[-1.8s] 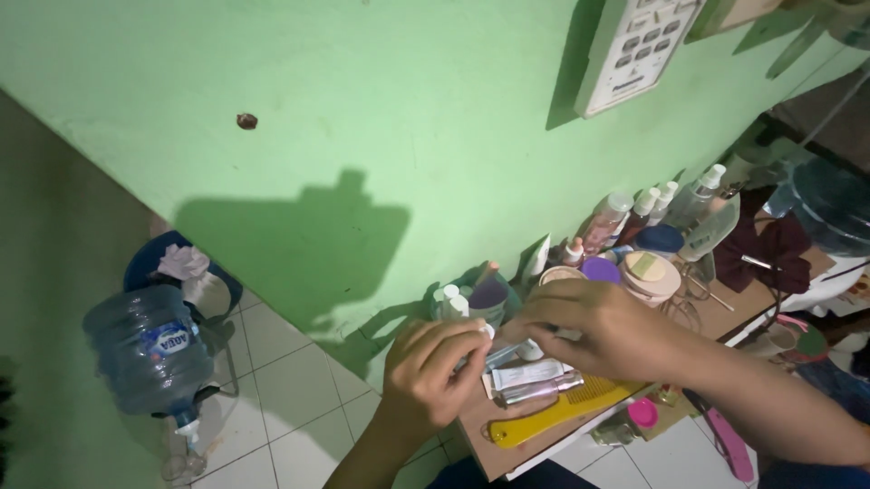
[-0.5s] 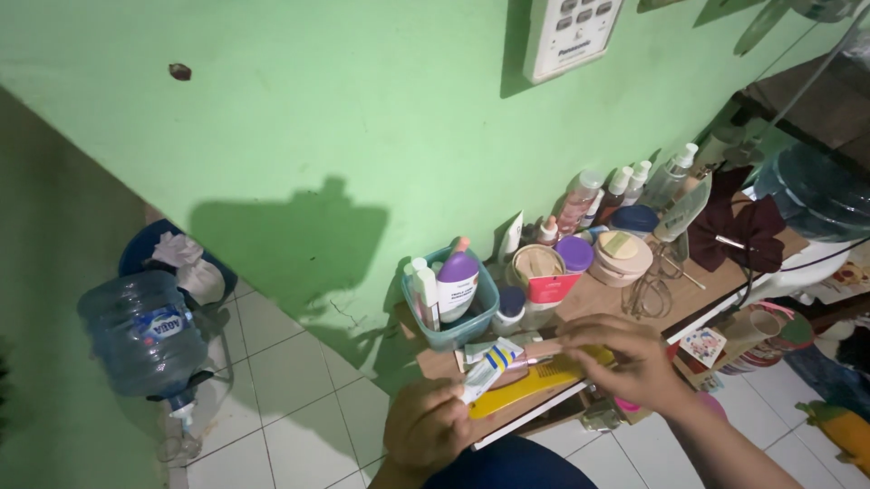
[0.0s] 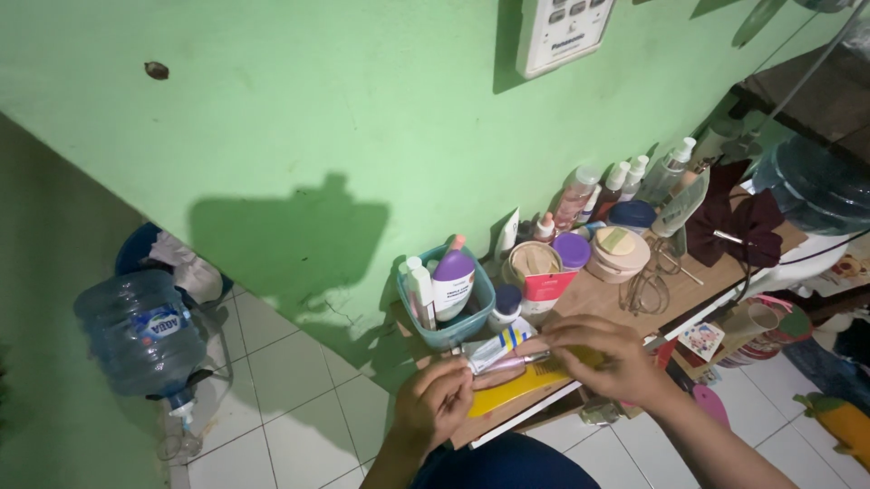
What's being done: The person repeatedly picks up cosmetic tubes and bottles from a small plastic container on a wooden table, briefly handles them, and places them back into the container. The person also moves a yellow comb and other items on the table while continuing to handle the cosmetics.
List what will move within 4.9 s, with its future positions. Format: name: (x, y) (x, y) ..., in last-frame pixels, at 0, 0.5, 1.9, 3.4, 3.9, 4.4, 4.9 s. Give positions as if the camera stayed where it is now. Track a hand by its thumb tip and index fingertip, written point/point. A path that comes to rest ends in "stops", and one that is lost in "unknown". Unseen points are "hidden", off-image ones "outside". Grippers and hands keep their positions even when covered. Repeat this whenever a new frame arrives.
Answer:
white tube with blue and yellow stripes: (496, 348) (495, 337) hidden (473, 328) stops
pink rectangular lip tint: (523, 349) (507, 356) (493, 351) stops
purple and white bottle: (453, 284) (453, 284) (453, 284) (451, 305) (443, 306) (444, 300) (445, 299)
slim peach-capped cosmetic stick: (458, 243) (458, 243) (458, 243) (458, 243) (452, 249) (446, 256) (434, 259)
dark lip gloss tube: hidden hidden (486, 346) hidden hidden (443, 295) (443, 295)
left hand: (470, 378)/(457, 374) (466, 366)/(472, 351) (460, 374)/(456, 357) (414, 303)/(414, 266) (438, 307)/(423, 283) (438, 305)/(421, 284) (442, 304)/(411, 253)
right hand: (558, 353)/(546, 344) (548, 360)/(535, 344) (513, 348)/(507, 331) (442, 301)/(430, 307) (432, 280)/(432, 280) (457, 245)/(438, 246) (429, 246)/(423, 251)

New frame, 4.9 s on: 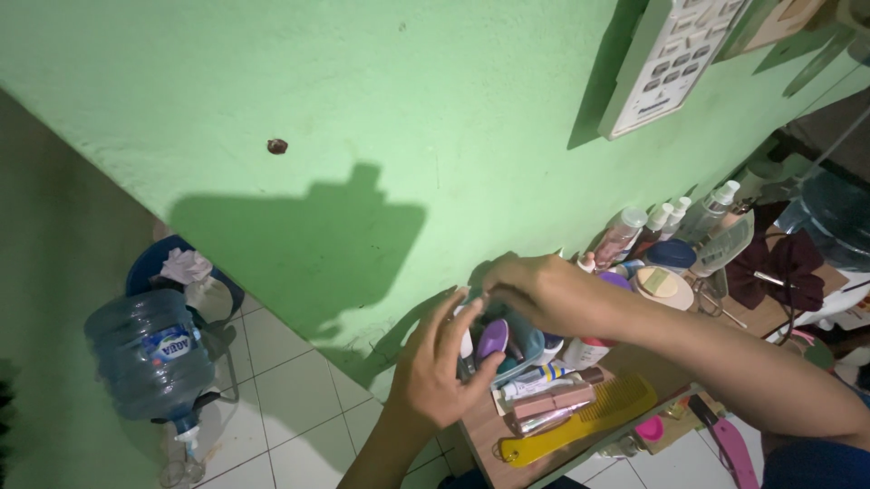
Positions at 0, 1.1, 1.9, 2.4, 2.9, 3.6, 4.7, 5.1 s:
purple and white bottle: (491, 341) (484, 331) (498, 319) (494, 314) (489, 319) (485, 327) (484, 351) (485, 355)
left hand: (502, 354)/(473, 301) (497, 335)/(482, 309) (475, 330)/(477, 299) (499, 336)/(478, 289) (501, 339)/(479, 292) (506, 349)/(469, 290) (508, 368)/(474, 312) (502, 365)/(487, 345)
right hand: (493, 295)/(486, 300) (505, 324)/(494, 320) (531, 310)/(497, 331) (512, 327)/(493, 318) (504, 319)/(484, 310) (504, 323)/(501, 316) (519, 359)/(505, 364) (525, 364)/(512, 362)

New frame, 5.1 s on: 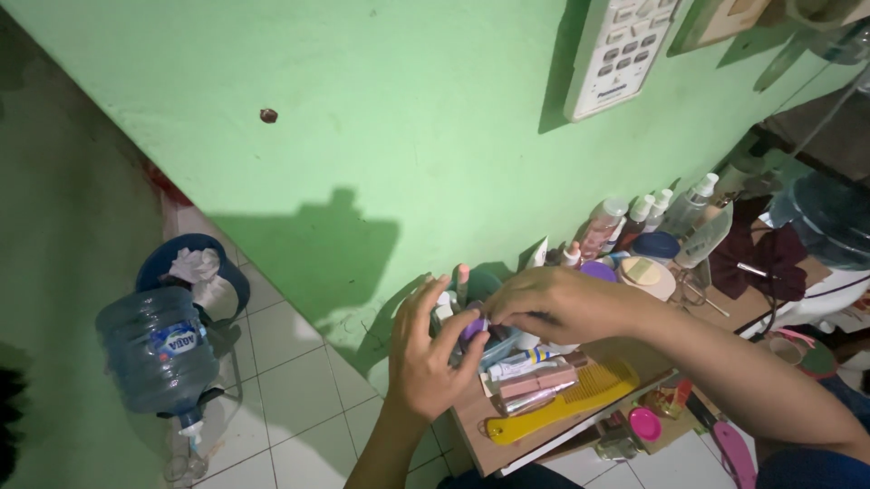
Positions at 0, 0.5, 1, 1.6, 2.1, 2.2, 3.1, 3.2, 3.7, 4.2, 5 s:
pink rectangular lip tint: (537, 383) (537, 383) (537, 383) hidden hidden hidden (542, 352) (537, 340) (525, 323) (500, 336) (498, 335)
left hand: (484, 332)/(470, 313) (491, 337)/(477, 312) (514, 380)/(509, 370) (540, 418)/(553, 393) (539, 404)/(551, 392) (535, 409)/(551, 392) (539, 394)/(539, 385) (539, 388)/(529, 375) (492, 366)/(496, 350) stops
right hand: (503, 327)/(491, 325) (520, 328)/(508, 334) (549, 361)/(534, 357) (568, 397)/(564, 385) (571, 397)/(559, 379) (571, 397)/(562, 385) (588, 369)/(574, 355) (580, 366)/(569, 344) (553, 345)/(540, 333) (505, 347)/(497, 342) (496, 346)/(487, 331)

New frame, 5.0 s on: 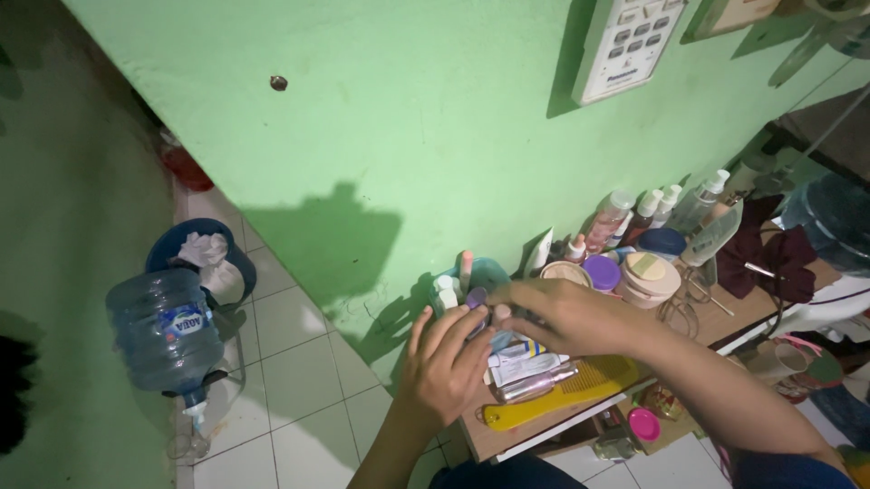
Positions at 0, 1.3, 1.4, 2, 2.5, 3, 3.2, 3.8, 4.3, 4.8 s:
pink rectangular lip tint: (500, 318) hidden hidden (521, 298) stops
small white cream tube: (527, 367) (527, 367) (527, 367) (527, 367) (527, 367) hidden hidden hidden (545, 354) (541, 334)
left hand: (489, 349)/(491, 330) (520, 350)/(522, 323) (523, 351)/(524, 322) (537, 351)/(533, 317) (546, 358)/(546, 326) (554, 389)/(549, 372) (547, 400)/(551, 385) (538, 400)/(544, 389) (539, 393)/(539, 380) (522, 369)/(518, 363)
right hand: (498, 323)/(489, 309) (532, 323)/(516, 301) (531, 323)/(516, 296) (546, 322)/(531, 286) (564, 331)/(556, 306) (574, 365)/(562, 355) (569, 377)/(560, 361) (559, 385)/(551, 363) (580, 383)/(566, 362) (591, 360)/(581, 336)

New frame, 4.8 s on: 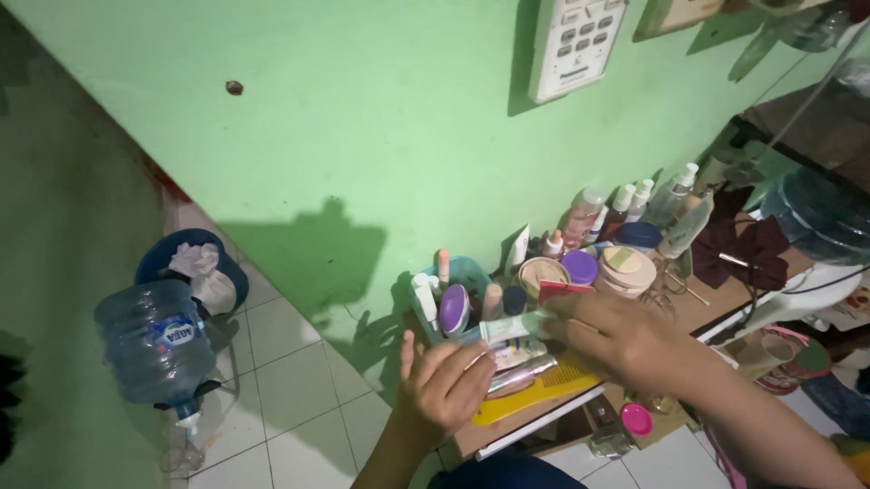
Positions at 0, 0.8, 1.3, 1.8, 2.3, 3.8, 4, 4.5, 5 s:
small white cream tube: (511, 327) (487, 317) (475, 313) (477, 311) (476, 311) hidden hidden hidden hidden
left hand: (493, 363)/(489, 357) (486, 352)/(481, 327) (484, 348)/(475, 320) (480, 341)/(472, 315) (480, 336)/(474, 314) (479, 333)/(474, 314) (478, 336)/(475, 320) (479, 338)/(473, 323) (490, 358)/(486, 337)
right hand: (557, 350)/(545, 327) (504, 310)/(490, 308) (480, 314)/(475, 307) (480, 310)/(481, 305) (493, 303)/(469, 302) (482, 299)/(486, 301) (485, 310)/(487, 309) (485, 316)/(482, 305) (511, 324)/(504, 306)

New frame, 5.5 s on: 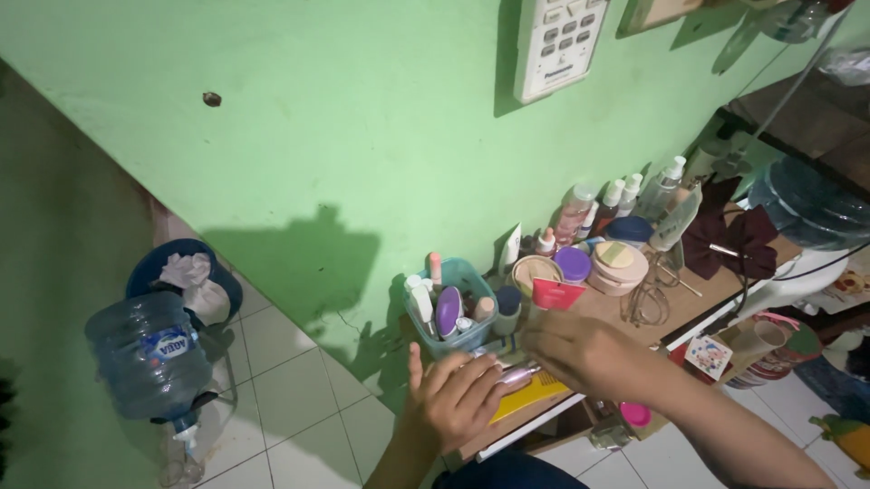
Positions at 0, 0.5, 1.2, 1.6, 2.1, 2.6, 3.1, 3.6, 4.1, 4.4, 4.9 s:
white tube with blue and yellow stripes: hidden hidden hidden hidden (503, 332) (482, 310) (459, 306) (471, 300) (466, 294) (461, 297) hidden
left hand: (506, 384)/(497, 371) (503, 392)/(500, 383) (498, 395)/(496, 384) (494, 400)/(491, 384) (484, 385)/(480, 367) (458, 354)/(450, 334) (456, 352)/(447, 326) (467, 347)/(465, 322) (470, 343)/(470, 318) (472, 345)/(471, 319) (470, 343)/(477, 321)
right hand: (527, 362)/(518, 347) (503, 371)/(495, 356) (493, 363)/(489, 357) (504, 364)/(495, 348) (533, 339)/(505, 321) (499, 317)/(495, 279) (460, 312)/(454, 279) (477, 307)/(479, 270) (468, 302)/(469, 263) (468, 291)/(460, 277) (472, 303)/(464, 299)

